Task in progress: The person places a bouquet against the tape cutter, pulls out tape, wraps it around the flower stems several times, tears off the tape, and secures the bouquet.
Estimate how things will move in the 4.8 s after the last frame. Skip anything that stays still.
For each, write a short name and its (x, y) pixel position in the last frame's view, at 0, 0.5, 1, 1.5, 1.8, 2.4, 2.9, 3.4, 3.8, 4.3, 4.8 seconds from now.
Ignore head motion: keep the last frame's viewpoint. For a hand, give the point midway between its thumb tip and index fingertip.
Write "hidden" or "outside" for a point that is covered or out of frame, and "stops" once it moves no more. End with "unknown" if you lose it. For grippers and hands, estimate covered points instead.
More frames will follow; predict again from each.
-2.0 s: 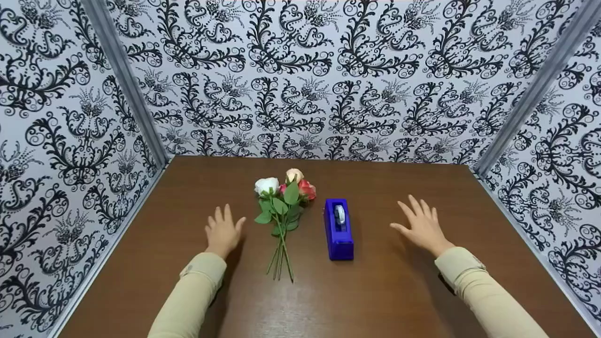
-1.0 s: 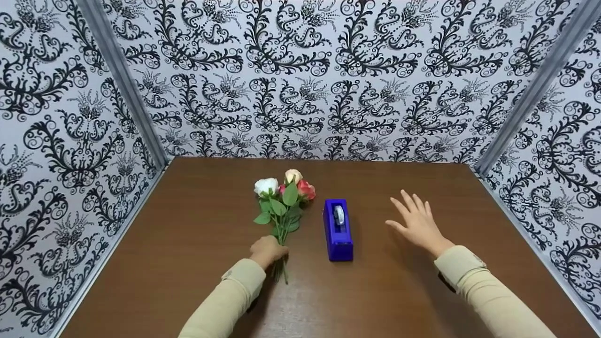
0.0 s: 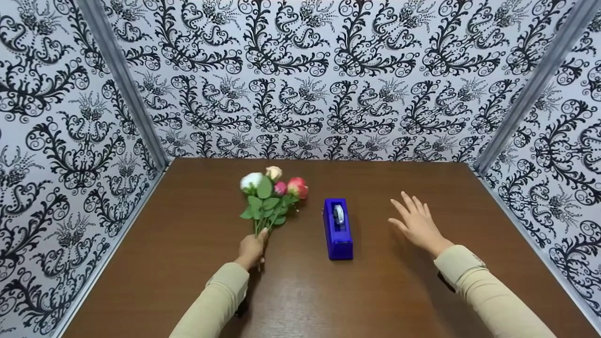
bouquet of artificial roses: (268, 205) (266, 204) (268, 203) (285, 175) (320, 163) (392, 249) (400, 279) (402, 279) (402, 278) (390, 281) (390, 281)
left hand: (267, 240) (264, 238) (262, 240) (271, 219) (290, 212) (338, 269) (348, 287) (349, 285) (346, 286) (319, 236) (334, 235)
right hand: (393, 213) (392, 214) (392, 215) (396, 212) (402, 195) (425, 167) (407, 181) (399, 194) (390, 212) (363, 241) (345, 240)

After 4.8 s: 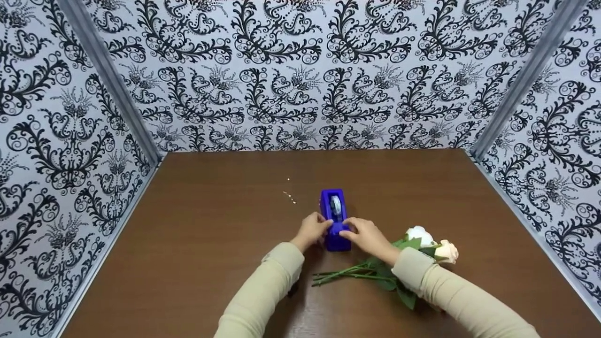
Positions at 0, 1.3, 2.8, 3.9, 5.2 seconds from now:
bouquet of artificial roses: (387, 269) (387, 269) (400, 262) (398, 254) (404, 246)
left hand: (331, 227) (333, 232) (338, 276) (343, 278) (352, 275)
right hand: (343, 231) (349, 245) (348, 281) (352, 284) (359, 273)

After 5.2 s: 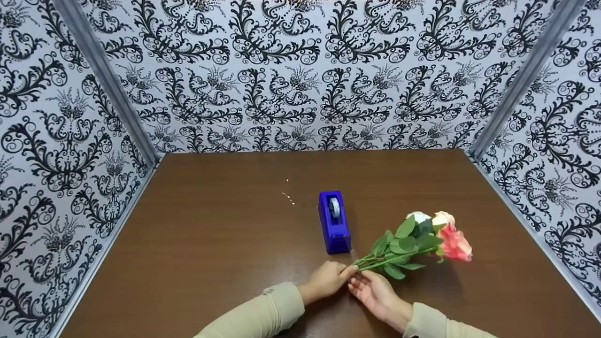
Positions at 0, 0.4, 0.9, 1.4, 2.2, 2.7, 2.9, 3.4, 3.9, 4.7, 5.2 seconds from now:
bouquet of artificial roses: (404, 247) (403, 241) (410, 236) (413, 233) (408, 236) (412, 230) (416, 237) (410, 237) (414, 236) (408, 236) (402, 233)
left hand: (351, 277) (352, 277) (353, 270) (354, 269) (346, 263) (350, 265) (349, 262) (346, 257) (343, 255) (339, 248) (339, 251)
right hand: (359, 274) (363, 271) (367, 251) (368, 254) (366, 248) (364, 246) (364, 244) (363, 240) (365, 242) (360, 241) (358, 239)

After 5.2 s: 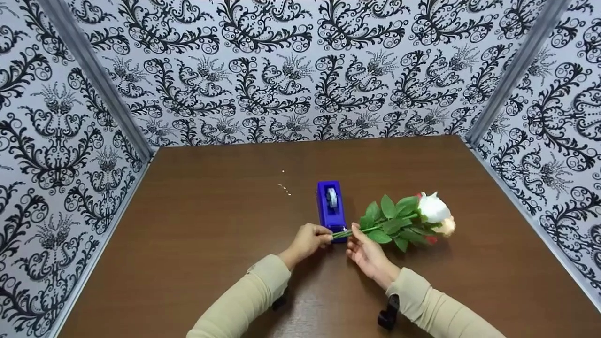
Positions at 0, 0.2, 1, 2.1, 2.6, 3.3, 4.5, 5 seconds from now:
bouquet of artificial roses: (398, 222) (396, 218) (398, 219) (404, 211) (403, 213) (404, 218) (400, 214) (400, 213)
left hand: (335, 241) (335, 241) (331, 240) (341, 227) (346, 242) (342, 230) (342, 226) (345, 225)

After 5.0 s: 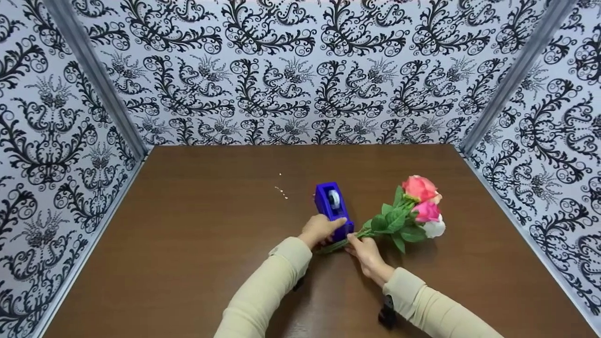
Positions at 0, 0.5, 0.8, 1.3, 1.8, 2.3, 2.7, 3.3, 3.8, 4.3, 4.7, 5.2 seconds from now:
bouquet of artificial roses: (397, 219) (398, 219) (400, 220) (396, 219) (409, 218) (417, 199) (417, 193) (419, 194) (429, 195) (431, 204) (421, 205) (418, 198)
left hand: (343, 230) (341, 231) (341, 231) (341, 228) (345, 248) (352, 250) (353, 246) (354, 243) stops
right hand: (350, 238) (349, 239) (350, 239) (352, 243) (360, 240) (362, 229) (356, 229) stops

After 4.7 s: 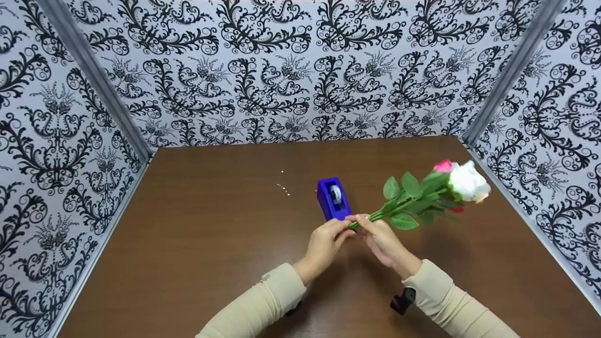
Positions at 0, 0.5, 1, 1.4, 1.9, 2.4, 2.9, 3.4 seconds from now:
bouquet of artificial roses: (421, 197) (418, 190) (423, 195) (417, 188) (395, 169) (379, 170) (340, 155) (275, 172)
left hand: (357, 231) (356, 233) (355, 231) (354, 230) (353, 227) (353, 228) (334, 222) (295, 218)
right hand: (354, 219) (354, 222) (352, 223) (348, 222) (355, 216) (349, 225) (354, 216) (395, 204)

